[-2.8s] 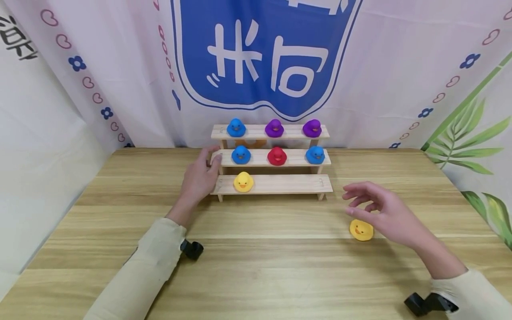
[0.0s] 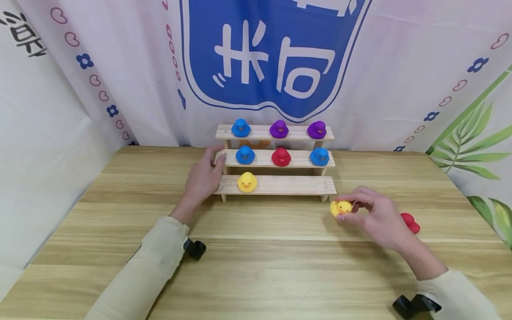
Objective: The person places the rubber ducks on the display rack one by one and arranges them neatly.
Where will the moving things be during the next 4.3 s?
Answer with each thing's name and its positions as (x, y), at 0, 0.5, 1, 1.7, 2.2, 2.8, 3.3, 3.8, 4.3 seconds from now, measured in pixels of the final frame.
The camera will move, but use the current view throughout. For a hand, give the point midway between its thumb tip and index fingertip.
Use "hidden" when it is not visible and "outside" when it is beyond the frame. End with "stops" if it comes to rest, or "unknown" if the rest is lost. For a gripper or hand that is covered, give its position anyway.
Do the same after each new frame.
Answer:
yellow rubber duck: (341, 209) (314, 201) (297, 195) (285, 185) stops
right hand: (327, 208) (306, 201) (288, 194) (276, 184) (276, 183) (282, 180) (295, 180) (326, 182) (351, 184)

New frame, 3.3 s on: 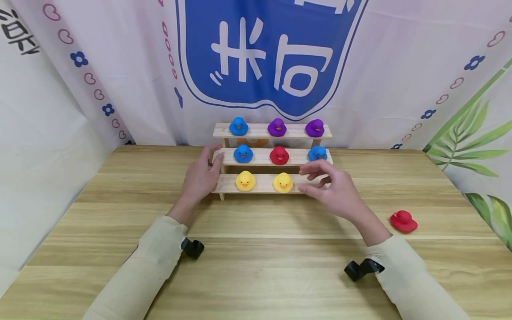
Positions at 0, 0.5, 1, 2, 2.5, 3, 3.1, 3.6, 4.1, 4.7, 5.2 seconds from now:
red rubber duck: (403, 222) (403, 222) (403, 222) (403, 222) (403, 222) (398, 218) (397, 217) (393, 210) (386, 198) (365, 189) (352, 186)
right hand: (293, 179) (324, 180) (349, 182) (385, 194) (386, 205) (383, 214) (382, 214) (383, 207) (377, 196) (360, 189) (346, 185)

